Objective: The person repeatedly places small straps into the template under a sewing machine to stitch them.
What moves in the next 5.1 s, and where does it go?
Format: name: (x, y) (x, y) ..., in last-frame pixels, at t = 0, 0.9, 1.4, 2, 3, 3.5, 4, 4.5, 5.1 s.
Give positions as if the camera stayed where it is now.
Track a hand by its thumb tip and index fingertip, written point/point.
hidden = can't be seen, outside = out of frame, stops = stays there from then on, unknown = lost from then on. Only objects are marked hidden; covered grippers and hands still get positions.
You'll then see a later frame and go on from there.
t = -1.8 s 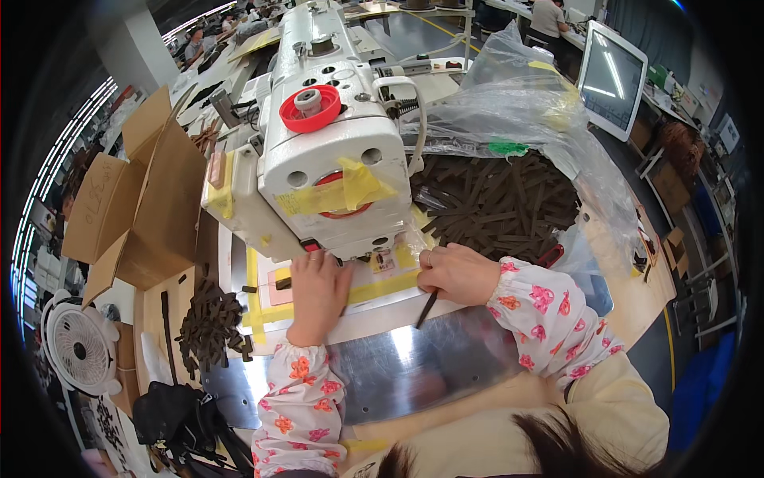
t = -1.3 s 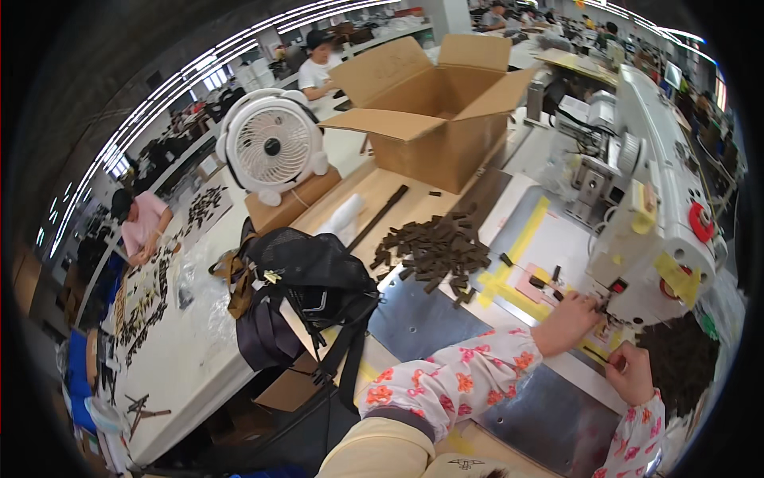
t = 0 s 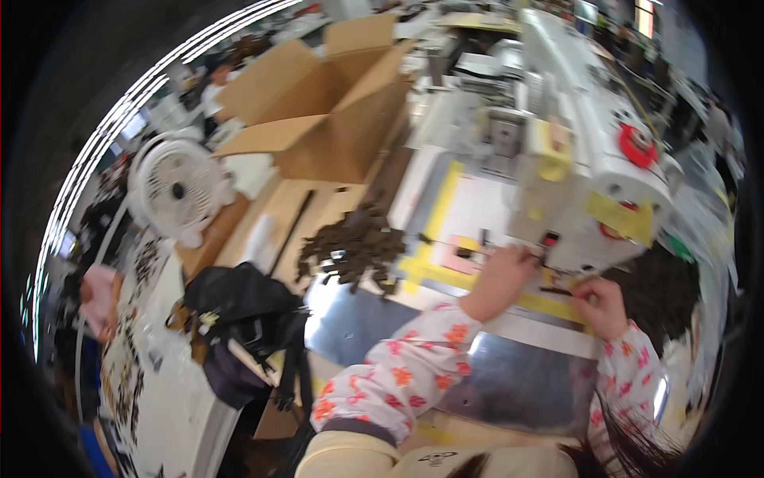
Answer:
small dark brown strap: (555, 290) (553, 284) (550, 284) (548, 283) (559, 269) stops
left hand: (526, 276)/(533, 263) (518, 284)/(537, 277) (527, 284)/(549, 281) (527, 286)/(549, 282) (540, 282)/(546, 275) (542, 283)/(547, 277) (541, 283)/(546, 279) (542, 282)/(547, 277) (506, 250)/(509, 246)
right hand: (576, 304)/(577, 297) (573, 293)/(571, 288) (565, 296)/(563, 288) (560, 298)/(559, 292) (577, 291)/(570, 280) (584, 289)/(573, 279) (584, 290)/(572, 281) (580, 293)/(571, 283) (596, 282)/(598, 274)

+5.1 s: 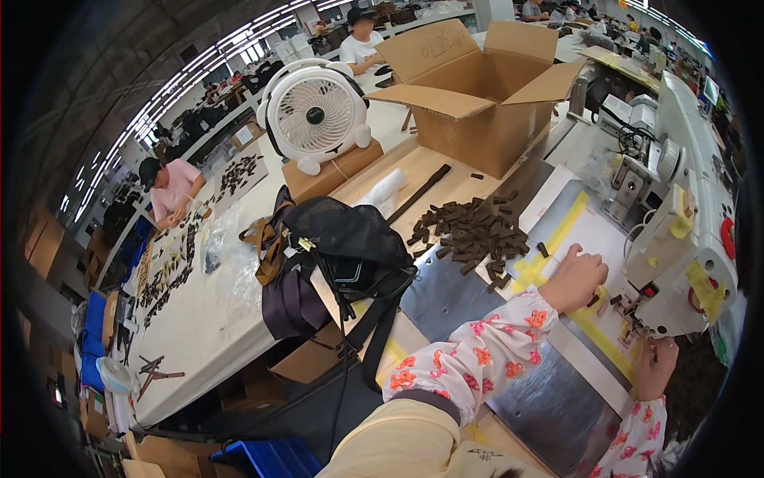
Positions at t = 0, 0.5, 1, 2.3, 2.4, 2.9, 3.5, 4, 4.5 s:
left hand: (593, 288)/(597, 286) (611, 329)/(623, 320) (614, 328)/(618, 323) (601, 322)/(604, 320) (598, 321)/(605, 319) (595, 327)/(615, 328) (600, 326)/(611, 325) (598, 335)/(617, 335) (600, 326)/(615, 323)
right hand: (649, 351)/(653, 343) (663, 363)/(668, 346) (673, 353)/(676, 344) (630, 351)/(630, 344) (630, 351)/(631, 346) (627, 346)/(627, 340) (620, 347)/(619, 339) stops

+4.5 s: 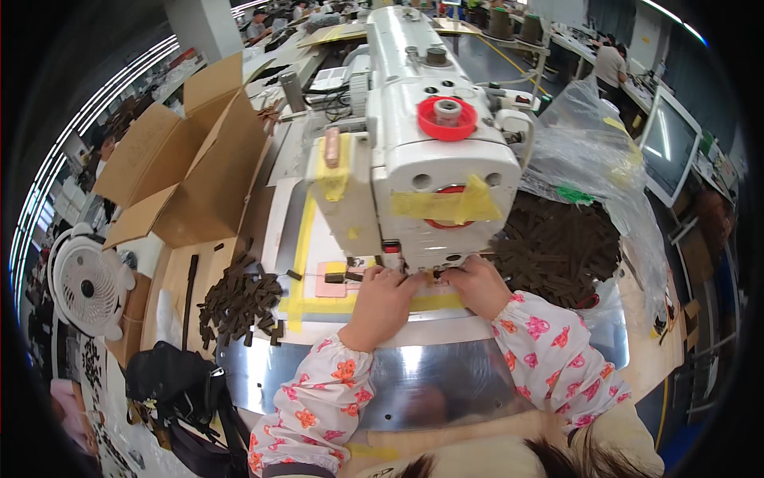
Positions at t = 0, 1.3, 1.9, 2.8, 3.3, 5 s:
small dark brown strap: (437, 275) (442, 261) (441, 259) (454, 254) hidden hidden
small dark brown strap: hidden hidden hidden hidden (490, 227) (447, 279)
left hand: (411, 289)/(424, 273) (424, 283)/(431, 272) (425, 284)/(432, 274) (408, 264)/(407, 262) (409, 284)/(404, 271) (409, 288)/(415, 280)
right hand: (456, 284)/(449, 279) (475, 267)/(463, 264) (478, 268)/(465, 263) (477, 264)/(476, 259) (496, 232)/(498, 230) (468, 271)/(462, 261)

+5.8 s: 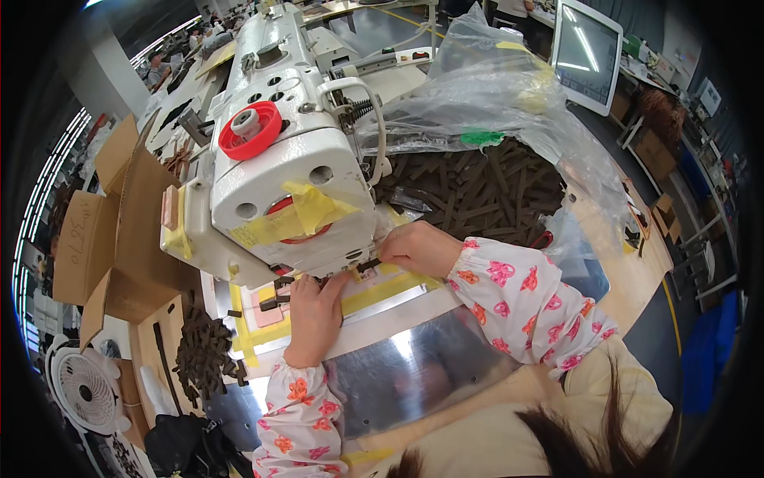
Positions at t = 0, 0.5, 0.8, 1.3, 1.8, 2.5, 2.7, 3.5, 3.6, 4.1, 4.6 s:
left hand: (337, 290)/(348, 272) (343, 292)/(360, 270) (341, 290)/(359, 269) (342, 291)/(360, 271) (346, 289)/(363, 264) (342, 285)/(354, 266) (343, 286)/(355, 265) (342, 285)/(354, 266) (340, 285)/(351, 266) (343, 281)/(348, 268) (328, 281)/(329, 278)
right hand: (393, 260)/(388, 257) (382, 266)/(378, 260) (387, 268)/(380, 262) (386, 271)/(378, 265) (387, 270)/(378, 264) (383, 268)/(379, 262) (387, 265)/(382, 260) (389, 266)/(381, 263) (386, 265)/(376, 261) (384, 267)/(376, 263) (374, 268)/(372, 261)

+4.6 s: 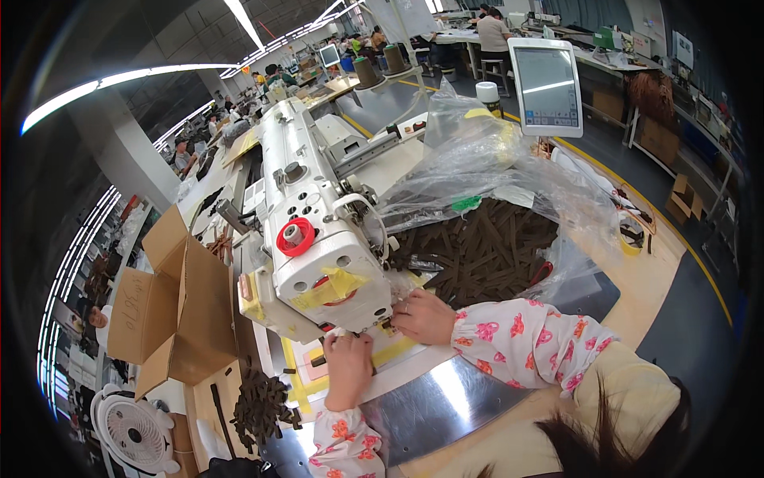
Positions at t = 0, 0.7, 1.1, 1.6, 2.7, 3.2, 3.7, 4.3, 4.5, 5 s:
small dark brown strap: hidden (428, 286) (402, 312) (400, 321) (400, 322) stops
left hand: (362, 344)/(363, 342) (341, 349)/(339, 345) (334, 347)/(331, 342) (383, 341)/(378, 338) (379, 346)/(380, 338) (379, 345)/(381, 338) (377, 346)/(383, 333) (380, 349)/(388, 335) stops
right hand: (399, 329)/(397, 323) (439, 283)/(439, 283) (409, 318)/(409, 312) (419, 323)/(417, 317) (419, 314)/(415, 313) (408, 322)/(402, 318) (414, 326)/(404, 325) stops

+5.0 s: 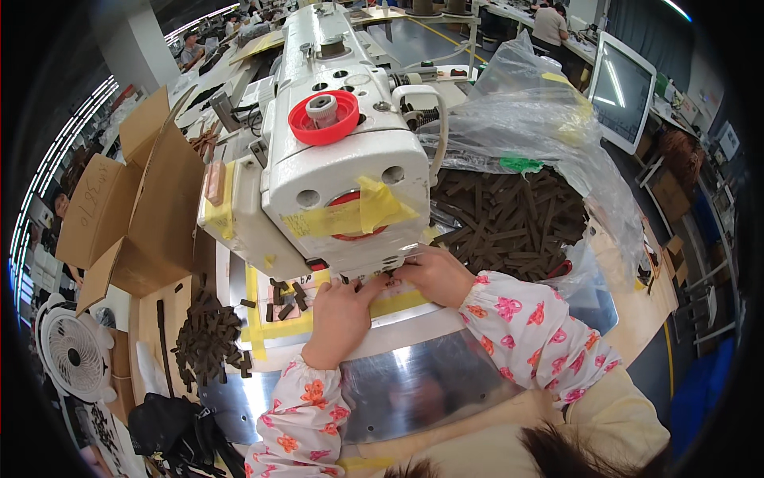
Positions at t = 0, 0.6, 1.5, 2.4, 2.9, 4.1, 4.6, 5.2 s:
small dark brown strap: (389, 276) (382, 275) (378, 276) (384, 272) (390, 271) (383, 271) (383, 271) (370, 279)
left hand: (363, 298)/(381, 278) (355, 296)/(372, 277) (354, 293)/(368, 277) (364, 291)/(374, 275) (362, 283)/(361, 275) (368, 281)/(374, 263) (363, 278)/(360, 265) (356, 289)/(351, 275)
right hand: (408, 279)/(399, 275) (399, 282)/(394, 278) (405, 276)/(393, 275) (412, 273)/(400, 272) (409, 273)/(406, 271) (449, 247)/(449, 244) (455, 239)/(447, 229) (427, 250)/(425, 246)

